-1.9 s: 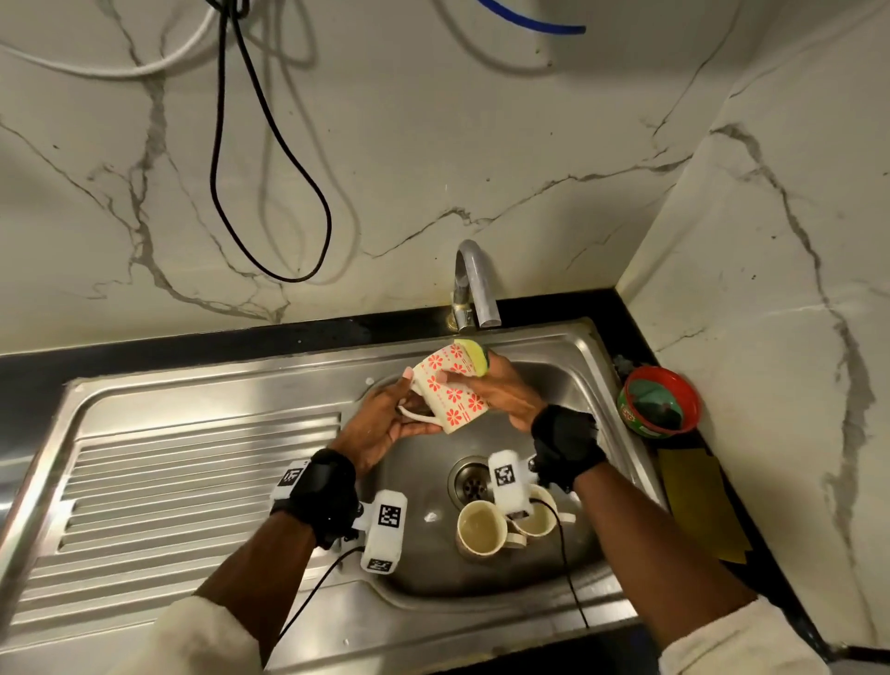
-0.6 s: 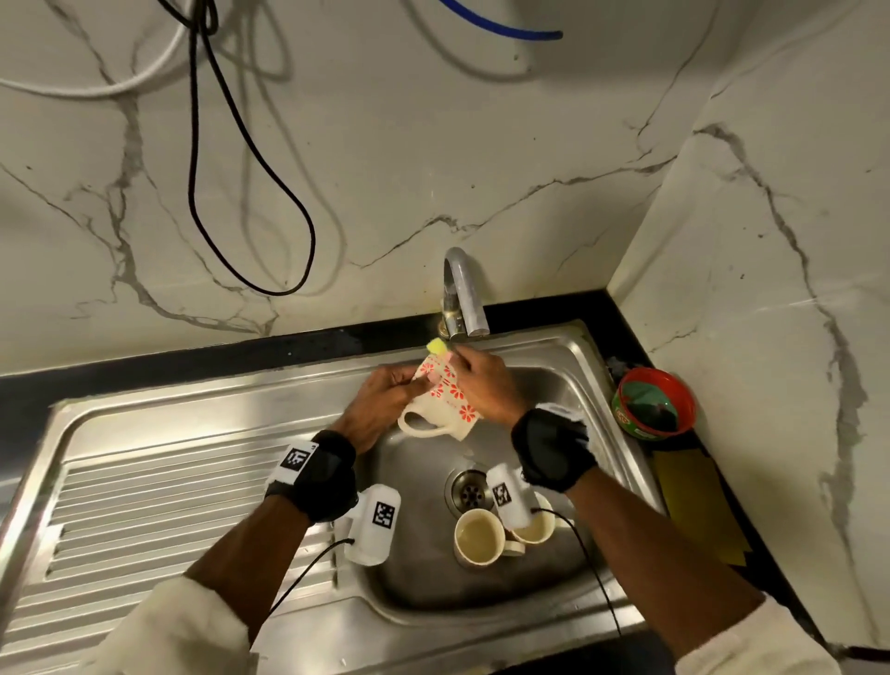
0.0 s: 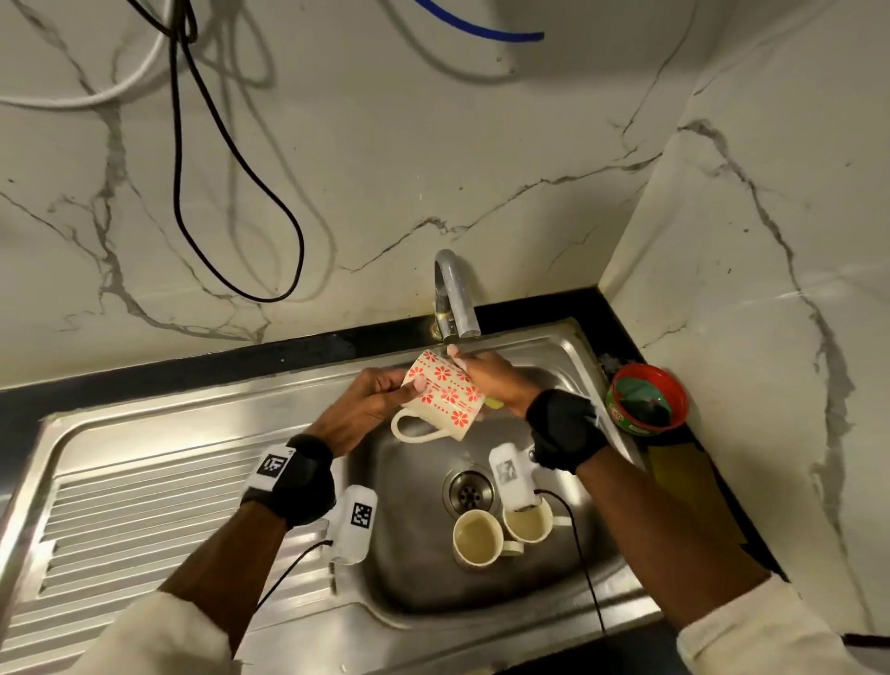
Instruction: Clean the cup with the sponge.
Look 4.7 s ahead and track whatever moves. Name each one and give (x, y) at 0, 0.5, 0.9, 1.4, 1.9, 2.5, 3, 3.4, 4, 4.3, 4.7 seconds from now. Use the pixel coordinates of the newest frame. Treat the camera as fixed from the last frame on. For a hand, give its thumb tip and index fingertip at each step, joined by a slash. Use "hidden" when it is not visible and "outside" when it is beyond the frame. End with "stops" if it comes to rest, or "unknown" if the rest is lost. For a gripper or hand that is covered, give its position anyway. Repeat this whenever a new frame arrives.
white mug with red flowers: (444, 395) (422, 404) (461, 415) (417, 394) (407, 407) (429, 440) (433, 433) (418, 423) (419, 406) (425, 412) (428, 415)
yellow and green sponge: (491, 401) (438, 373) (454, 367) (440, 353) (417, 375) (427, 391) (437, 405) (428, 390) (452, 372) (449, 367) (465, 414)
left hand: (422, 384)/(437, 387) (415, 386)/(430, 388) (434, 399)/(450, 403) (400, 379)/(417, 382) (400, 378)/(417, 383) (413, 410)/(418, 399) (424, 407)/(431, 406) (400, 399)/(416, 391) (393, 393)/(406, 391) (403, 391)/(418, 397) (408, 385)/(413, 386)
right hand: (451, 348)/(448, 379) (439, 378)/(441, 365) (456, 348)/(434, 367) (448, 361)/(446, 343) (420, 383)/(420, 365) (405, 406)/(430, 403) (450, 337)/(442, 385) (436, 412)/(444, 369) (467, 398)/(461, 357) (449, 351)/(443, 368) (428, 425)/(431, 414)

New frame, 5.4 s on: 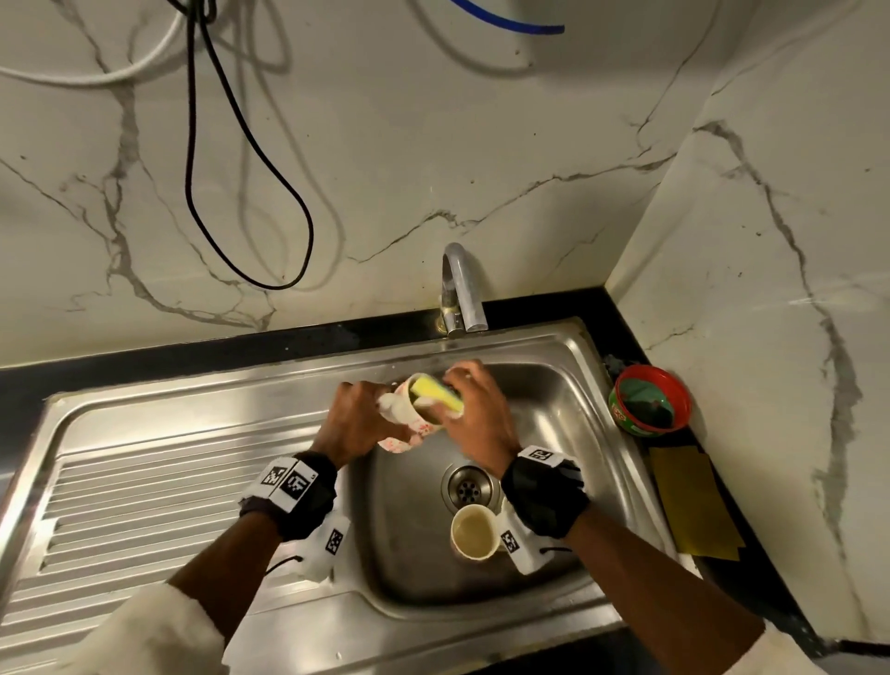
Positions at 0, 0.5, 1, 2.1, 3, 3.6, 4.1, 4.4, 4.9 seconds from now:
white mug with red flowers: (410, 411) (427, 395) (451, 403) (436, 395) (448, 398) (453, 397) (432, 385) (437, 385) (440, 384)
yellow and green sponge: (437, 394) (442, 399) hidden (448, 402) hidden hidden (493, 346) (441, 389) (442, 381)
left hand: (418, 435)/(405, 410) (435, 433)/(426, 387) (443, 444)/(437, 405) (444, 428)/(433, 377) (440, 427)/(432, 373) (441, 426)/(438, 365) (429, 420)/(412, 376) (437, 420)/(422, 371) (441, 417)/(424, 364)
right hand: (430, 400)/(443, 382) (425, 402)/(421, 390) (402, 415)/(404, 411) (456, 383)/(449, 369) (442, 434)/(430, 426) (451, 461)/(426, 401) (497, 346)/(495, 332) (451, 412)/(437, 377) (454, 395)/(447, 384)

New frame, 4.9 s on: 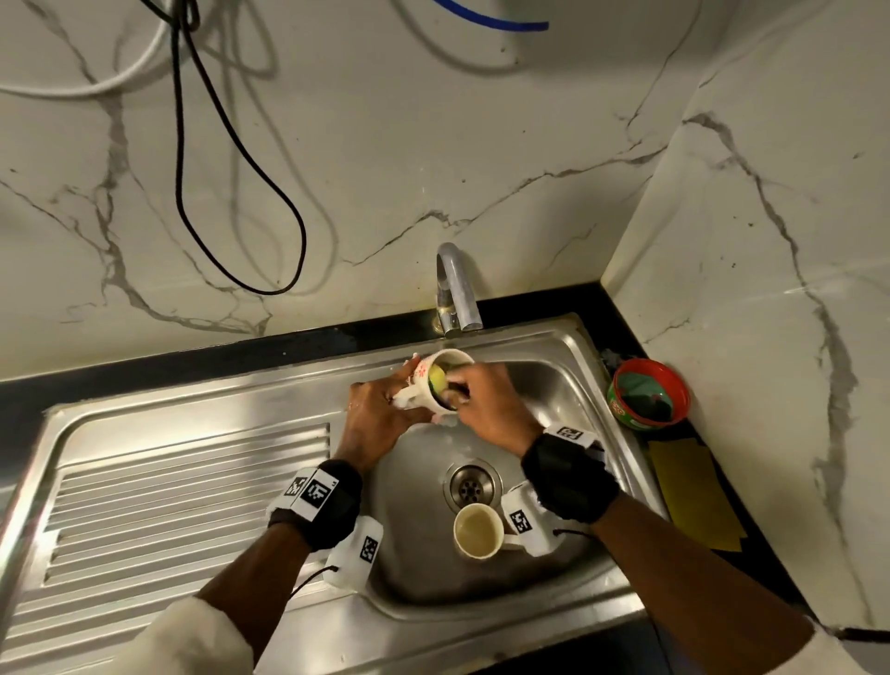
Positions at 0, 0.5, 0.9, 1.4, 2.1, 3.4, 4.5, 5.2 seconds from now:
white mug with red flowers: (437, 384) (438, 395) (439, 386) (449, 384) (433, 390) (400, 389) (434, 445) (418, 397)
yellow and green sponge: (439, 381) (449, 401) (435, 392) (454, 377) (481, 355) (432, 388) (462, 374) (467, 400)
left hand: (439, 417)/(421, 364) (441, 428)/(423, 369) (433, 425)/(419, 386) (431, 416)/(422, 365) (413, 407)/(415, 389) (398, 397)/(412, 393) (427, 410)/(432, 408) (401, 376)/(398, 373)
right hand: (451, 395)/(444, 384) (438, 377)/(419, 382) (398, 402)/(416, 401) (385, 407)/(412, 390) (457, 333)/(447, 356) (395, 395)/(407, 349) (438, 351)/(437, 389) (438, 360)/(428, 387)

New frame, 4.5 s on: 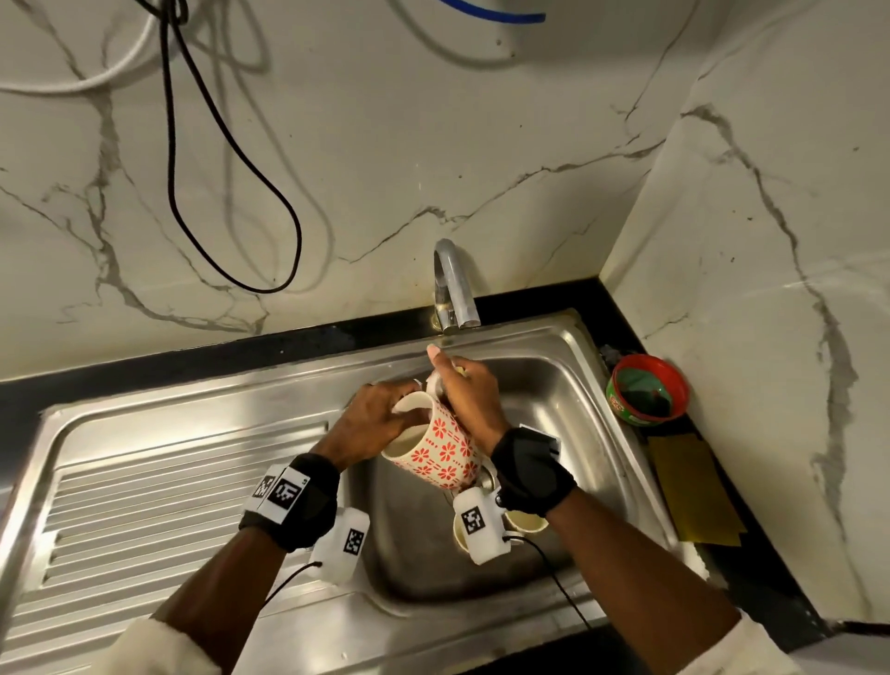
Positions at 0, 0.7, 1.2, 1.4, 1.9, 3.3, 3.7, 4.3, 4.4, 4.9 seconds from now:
white mug with red flowers: (432, 443) (416, 396) (434, 378) (412, 385) (428, 394) (414, 418) (409, 437) (391, 433) (390, 431) (401, 458)
yellow and green sponge: (460, 372) (465, 398) (475, 421) (464, 357) hidden (437, 435) (406, 462) (386, 459) (384, 459) (486, 445)
left hand: (425, 408)/(430, 405) (399, 374)/(396, 371) (460, 423)/(439, 373) (440, 425)/(415, 374) (442, 442)/(417, 373) (440, 462)/(418, 406) (386, 460)/(392, 467) (379, 466)/(378, 483) (378, 469)/(376, 486) (484, 514)/(457, 504)
right hand: (435, 348)/(435, 387) (436, 358)/(426, 385) (452, 368)/(434, 378) (432, 349)/(462, 332) (382, 402)/(404, 416) (433, 456)/(420, 412) (415, 473)/(411, 457) (377, 506)/(381, 486) (384, 475)/(385, 460) (471, 447)/(484, 441)

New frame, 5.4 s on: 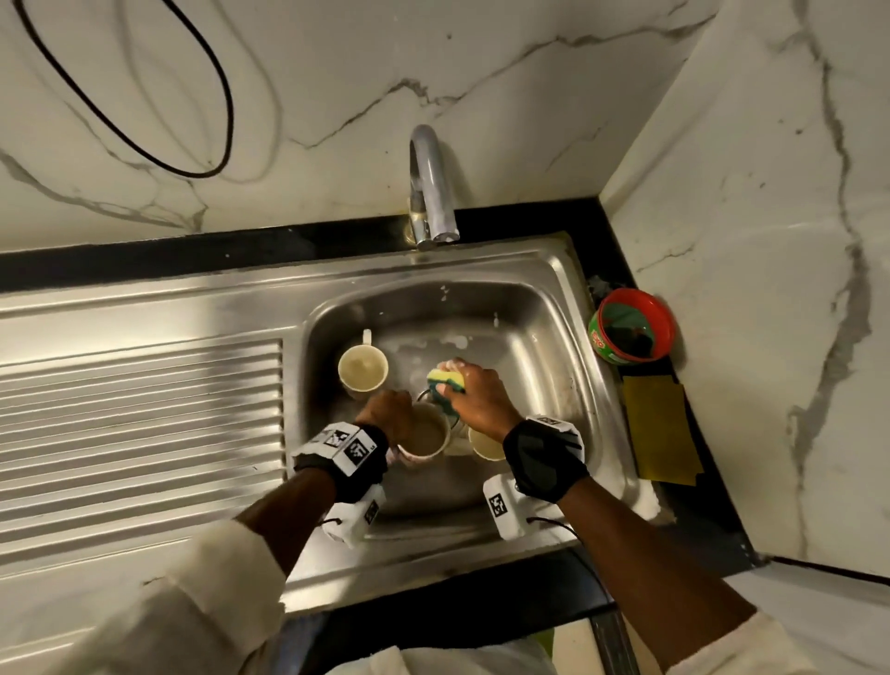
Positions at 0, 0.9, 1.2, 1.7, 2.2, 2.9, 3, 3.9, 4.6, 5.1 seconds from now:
white mug with red flowers: (421, 433) (375, 311) (361, 309) (356, 319) (359, 335) (344, 324) (349, 325) (356, 325) (394, 291) (366, 316)
yellow and green sponge: (445, 385) (475, 260) (371, 294) (343, 313) (363, 280) (346, 301) (389, 274) (425, 299) (388, 336) (390, 264)
left hand: (403, 413)/(399, 409) (386, 288)/(390, 285) (357, 268)/(403, 280) (336, 271)/(386, 297) (337, 272)/(397, 282) (327, 257)/(386, 282) (329, 262)/(382, 283) (324, 274)/(380, 291) (375, 292)/(383, 310) (348, 296)/(368, 317)
right hand: (441, 385)/(441, 364) (463, 248)/(466, 243) (356, 312)/(380, 255) (350, 350)/(336, 293) (365, 303)/(369, 247) (356, 325)/(356, 271) (381, 291)/(397, 250) (393, 281)/(388, 296) (377, 357)/(385, 307) (381, 295)/(392, 253)

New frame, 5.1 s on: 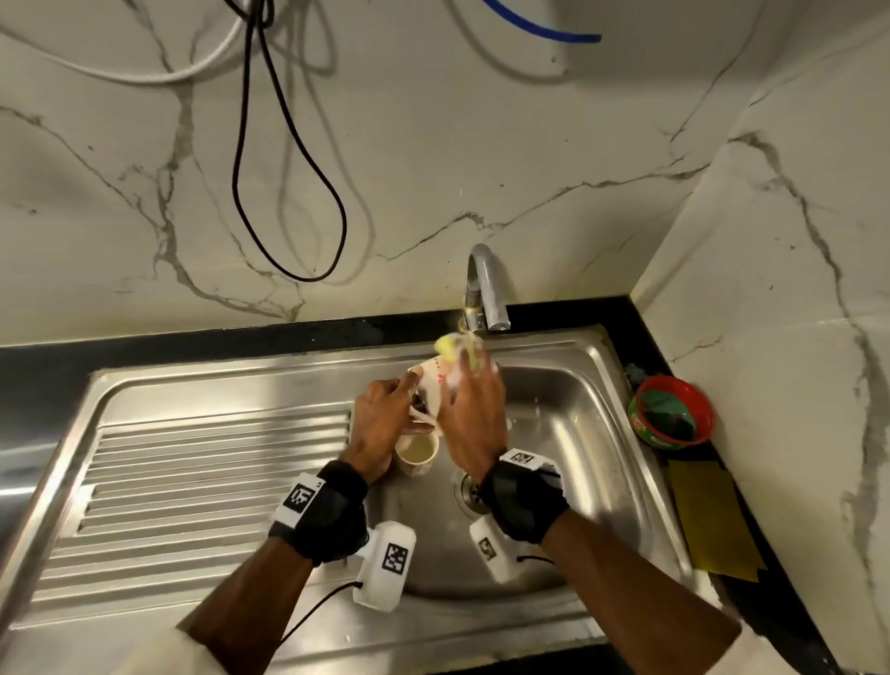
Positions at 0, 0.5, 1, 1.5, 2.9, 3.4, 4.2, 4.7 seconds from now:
white mug with red flowers: (434, 387) (432, 368) (432, 391) (402, 386) (414, 376) (433, 363) (438, 436) (449, 411)
yellow and green sponge: (453, 347) (429, 368) (466, 357) (439, 375) (470, 359) (461, 406) (472, 408) hidden
left hand: (418, 371)/(432, 390) (398, 348)/(421, 378) (391, 353)/(414, 380) (373, 365)/(387, 381) (397, 380)/(419, 380) (392, 356)/(416, 369) (445, 453)/(427, 418) (449, 437)/(447, 391)
right hand: (446, 371)/(454, 338) (420, 394)/(426, 356) (424, 366)/(427, 367) (427, 381)/(426, 381) (459, 349)/(470, 346) (470, 342)/(436, 354) (443, 393)/(457, 403) (416, 458)/(410, 418)

